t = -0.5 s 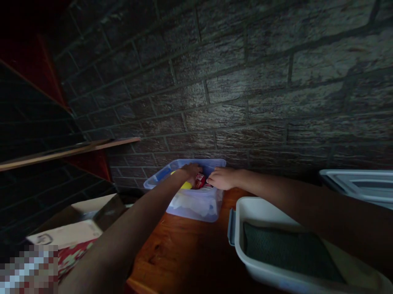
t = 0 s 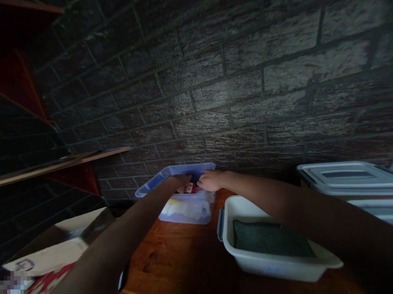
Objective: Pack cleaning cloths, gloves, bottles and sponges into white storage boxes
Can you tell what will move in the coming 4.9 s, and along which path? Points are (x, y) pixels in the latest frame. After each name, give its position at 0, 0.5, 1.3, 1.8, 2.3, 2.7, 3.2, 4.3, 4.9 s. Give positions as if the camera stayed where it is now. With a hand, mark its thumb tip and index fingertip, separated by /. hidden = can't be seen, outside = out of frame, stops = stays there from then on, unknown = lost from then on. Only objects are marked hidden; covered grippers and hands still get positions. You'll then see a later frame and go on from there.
red roll of trash bags with paper label: (190, 188) (201, 183) (256, 161) (248, 164) (252, 174) (252, 175) (251, 179) (249, 175) (247, 178)
right hand: (201, 191)/(201, 187) (219, 156)/(219, 151) (251, 173)/(247, 141) (254, 159)/(248, 142) (259, 153)/(253, 139) (256, 155)/(247, 145) (250, 159)/(243, 153) (258, 160)/(255, 136) (254, 163)/(247, 144)

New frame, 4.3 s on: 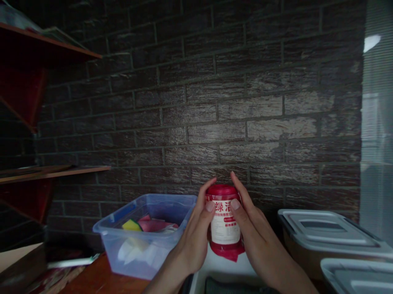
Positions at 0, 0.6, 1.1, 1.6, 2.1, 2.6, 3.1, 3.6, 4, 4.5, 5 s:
red roll of trash bags with paper label: (224, 220) (222, 223) (223, 220) (224, 214) (224, 214) (225, 211) (219, 199) (217, 198) (216, 201) stops
right hand: (234, 204)/(235, 179) (230, 206)/(228, 185) (231, 204)/(234, 183) (223, 214)/(238, 179) (235, 204)/(239, 180) (233, 201)/(238, 178) (221, 212)/(233, 175) (219, 215)/(230, 176) (213, 223)/(222, 182) stops

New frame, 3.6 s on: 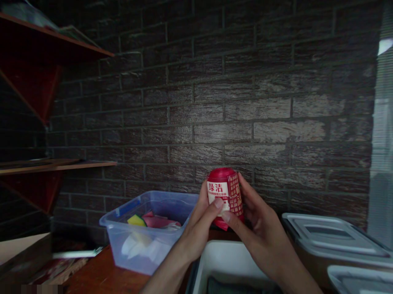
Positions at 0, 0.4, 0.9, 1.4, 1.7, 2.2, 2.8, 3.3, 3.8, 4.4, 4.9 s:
red roll of trash bags with paper label: (225, 197) (224, 200) (224, 201) (222, 201) (225, 201) (229, 196) (223, 197) (217, 203) (222, 200) (226, 193) (225, 191)
left hand: (221, 195)/(220, 175) (218, 191)/(217, 178) (211, 186)/(216, 178) (208, 186)/(209, 175) (209, 187)/(210, 172) (217, 190)/(212, 173) (218, 193)/(218, 179) (209, 189)/(214, 184) (236, 204)/(222, 184) (216, 189)/(217, 180) (214, 188)/(214, 177)
right hand: (227, 214)/(238, 176) (221, 222)/(230, 181) (223, 220)/(226, 182) (223, 221)/(228, 182) (224, 218)/(227, 184) (228, 210)/(232, 179) (227, 219)/(233, 183) (223, 223)/(226, 184) (229, 220)/(233, 183) (226, 216)/(230, 186) (230, 213)/(233, 184)

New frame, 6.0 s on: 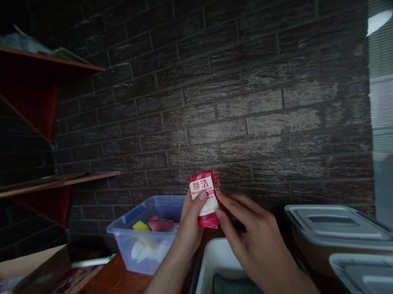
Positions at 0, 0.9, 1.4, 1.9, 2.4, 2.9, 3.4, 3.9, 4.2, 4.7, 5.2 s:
red roll of trash bags with paper label: (205, 198) (209, 194) (214, 193) (220, 199) (217, 198) (212, 196) (217, 199) (208, 194) (212, 196) (225, 206) (221, 228)
left hand: (205, 192)/(207, 181) (199, 185)/(208, 181) (221, 203)/(213, 178) (228, 210)/(214, 180) (228, 215)/(218, 182) (201, 183)/(221, 188) (205, 185)/(229, 193) (198, 182)/(218, 182) (203, 186)/(222, 189) (237, 228)/(232, 191) (216, 238)/(225, 211)
right hand: (225, 215)/(212, 195) (223, 215)/(220, 191) (223, 214)/(227, 187) (229, 218)/(221, 185) (227, 215)/(226, 181) (225, 213)/(219, 186) (226, 211)/(226, 186) (227, 209)/(225, 187) (230, 203)/(229, 186) (231, 207)/(237, 176) (233, 243)/(224, 193)

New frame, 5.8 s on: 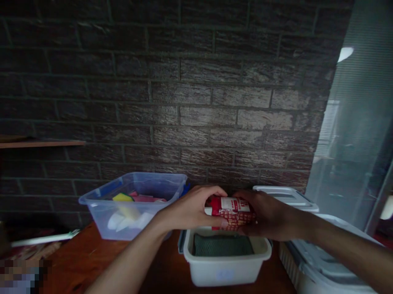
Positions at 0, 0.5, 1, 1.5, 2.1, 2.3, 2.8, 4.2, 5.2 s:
red roll of trash bags with paper label: (230, 212) (226, 221) (225, 225) (226, 226) (228, 229) (226, 228) (226, 226) (222, 230) (222, 230)
yellow and green sponge: (123, 198) (123, 198) (123, 198) (123, 198) (123, 198) (123, 198) (123, 198) (123, 198) (147, 185)
left hand: (228, 226)/(230, 200) (220, 231)/(225, 219) (219, 234)/(229, 220) (217, 236)/(225, 221) (218, 243)/(223, 227) (218, 240)/(223, 228) (217, 238)/(224, 221) (213, 214)/(214, 209) (142, 199)/(133, 196)
right hand: (244, 231)/(235, 209) (237, 242)/(227, 218) (236, 240)/(227, 221) (233, 234)/(229, 223) (238, 244)/(232, 224) (236, 240)/(231, 224) (235, 232)/(230, 221) (240, 212)/(238, 207) (191, 192)/(192, 193)

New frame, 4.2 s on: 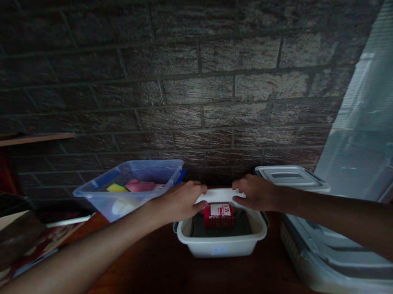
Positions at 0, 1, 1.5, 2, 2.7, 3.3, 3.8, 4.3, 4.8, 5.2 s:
yellow and green sponge: (117, 189) (137, 175) (147, 168) (217, 166) (208, 162) (218, 161) (214, 159) (204, 158) (206, 157) (211, 153)
left hand: (205, 202)/(208, 196) (130, 191)/(122, 187) (148, 171)/(153, 156) (209, 161)/(208, 151) (181, 147)/(197, 149) (197, 162)/(205, 148) (194, 156)/(199, 145) (182, 148)/(193, 143) (199, 159)/(185, 135) (200, 163)/(197, 141)
right hand: (236, 198)/(234, 193) (180, 181)/(183, 181) (201, 166)/(205, 164) (221, 151)/(222, 147) (212, 152)/(214, 138) (239, 137)/(228, 136) (230, 141)/(226, 137) (224, 145)/(216, 130) (212, 149)/(217, 134) (225, 142)/(215, 144)

